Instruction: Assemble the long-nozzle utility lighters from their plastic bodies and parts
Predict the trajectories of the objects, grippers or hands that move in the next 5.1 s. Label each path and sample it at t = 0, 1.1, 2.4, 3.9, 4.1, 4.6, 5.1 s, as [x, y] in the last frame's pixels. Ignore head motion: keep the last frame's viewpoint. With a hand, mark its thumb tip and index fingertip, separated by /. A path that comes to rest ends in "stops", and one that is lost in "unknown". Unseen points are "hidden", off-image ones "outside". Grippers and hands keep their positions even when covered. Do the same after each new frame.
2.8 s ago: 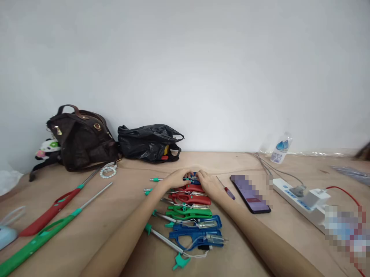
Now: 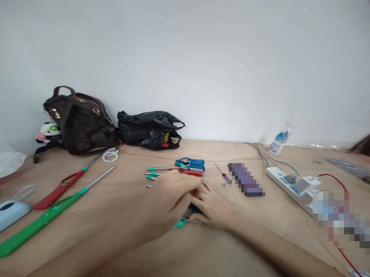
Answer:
blue lighter body half: [194, 210] [201, 201] [191, 229] [203, 221] [203, 221] [202, 220] [202, 218]
lighter nozzle with wired fuel tank and trigger: [182, 223] [182, 211] [185, 204] [183, 203] [183, 209] [182, 213] [181, 211]
left hand: [179, 201]/[185, 211] [182, 216]/[189, 214] [178, 208]/[185, 206] [176, 205]/[180, 210] [177, 210]/[180, 217] [175, 214]/[177, 220] [177, 211]/[180, 215]
right hand: [189, 216]/[183, 195] [218, 194]/[218, 198] [210, 230]/[215, 232] [217, 207]/[214, 204] [214, 213]/[212, 211] [213, 220]/[210, 217] [212, 217]/[212, 220]

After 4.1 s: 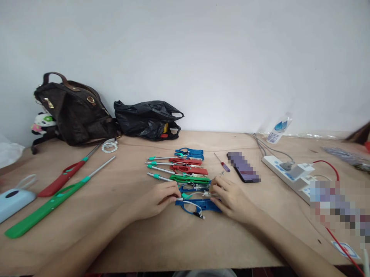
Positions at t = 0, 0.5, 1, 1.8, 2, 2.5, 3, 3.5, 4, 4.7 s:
lighter nozzle with wired fuel tank and trigger: [183, 196] [181, 199] [181, 198] [180, 198] [180, 198] [183, 197] [185, 199] [188, 201] stops
left hand: [177, 196]/[179, 201] [175, 199]/[177, 205] [176, 196]/[179, 200] [175, 196]/[173, 203] [176, 197]/[173, 204] [182, 197]/[180, 200] [182, 202]/[188, 201] [186, 205]/[188, 202] [185, 206]/[191, 201] [185, 208]/[192, 203]
right hand: [212, 198]/[210, 196] [211, 204]/[208, 202] [209, 202]/[210, 204] [209, 201]/[208, 203] [209, 201]/[207, 203] [208, 201]/[196, 199] [207, 202]/[196, 200] [206, 202]/[196, 200] [206, 203]/[196, 200] [203, 208]/[203, 207]

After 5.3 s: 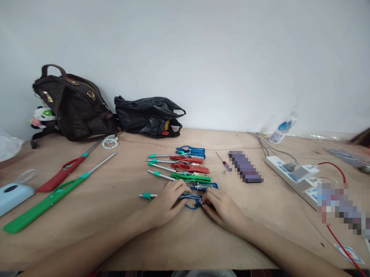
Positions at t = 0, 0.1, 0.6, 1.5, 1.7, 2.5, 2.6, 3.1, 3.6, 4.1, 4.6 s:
left hand: [186, 199]/[191, 197] [186, 198]/[191, 197] [184, 195]/[192, 195] [181, 187]/[186, 190] [185, 189]/[184, 192] [179, 189]/[186, 191] [177, 191]/[187, 194] [183, 193]/[190, 197] [188, 196]/[199, 194] [194, 196]/[193, 199] [195, 196]/[192, 198]
right hand: [205, 203]/[204, 207] [205, 201]/[204, 205] [205, 198]/[201, 199] [207, 198]/[202, 199] [207, 198]/[203, 201] [207, 198]/[202, 201] [207, 198]/[202, 201] [207, 198]/[203, 202] stops

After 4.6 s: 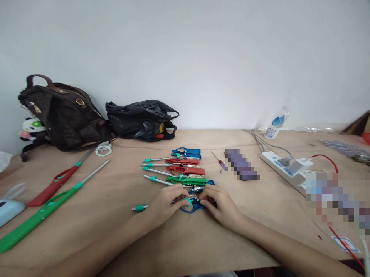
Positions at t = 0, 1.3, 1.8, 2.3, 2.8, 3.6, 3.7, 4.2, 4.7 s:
left hand: [191, 200]/[188, 202] [191, 203]/[192, 206] stops

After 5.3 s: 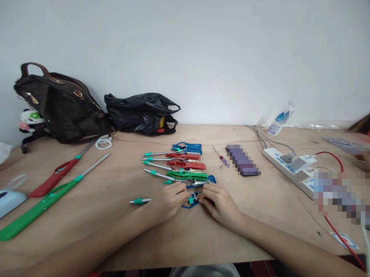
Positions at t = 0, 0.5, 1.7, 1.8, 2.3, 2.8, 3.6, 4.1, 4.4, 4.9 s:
lighter nozzle with wired fuel tank and trigger: [187, 199] [186, 198] [188, 197] [189, 197] [181, 197] [177, 197] [178, 195] [178, 195] [178, 193] [178, 192]
left hand: [188, 197]/[189, 201] [185, 194]/[190, 197] [188, 211]/[186, 214] [188, 212]/[186, 214] [179, 196]/[188, 202] [174, 196]/[175, 201] [176, 197]/[173, 199] [176, 197]/[172, 199] [174, 192]/[172, 198] [175, 191]/[172, 198]
right hand: [201, 197]/[201, 204] [200, 196]/[201, 204] [200, 204]/[199, 209] [201, 198]/[199, 203] [207, 196]/[200, 201] [203, 199]/[199, 203] [202, 199]/[200, 203] [202, 199]/[200, 203] [203, 198]/[199, 203] [212, 186]/[209, 183]

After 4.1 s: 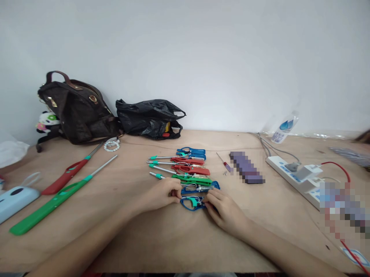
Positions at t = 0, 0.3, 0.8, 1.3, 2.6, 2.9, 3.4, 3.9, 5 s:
blue lighter body half: [200, 189] [200, 189] [201, 189] [206, 180] [207, 190] [204, 193] [204, 193] [204, 197] [204, 193]
left hand: [181, 200]/[177, 202] [179, 195]/[177, 201] [181, 194]/[177, 201] [181, 194]/[176, 201] [174, 195]/[183, 190] [170, 197]/[183, 192] [179, 200]/[186, 193] [185, 203]/[191, 195] [187, 203]/[195, 197]
right hand: [207, 203]/[205, 207] [207, 203]/[204, 207] [217, 191]/[214, 188] [222, 176]/[219, 178] [221, 194]/[220, 188] [216, 196]/[214, 190] [215, 194]/[213, 189] [215, 200]/[213, 195] [214, 196]/[210, 193]

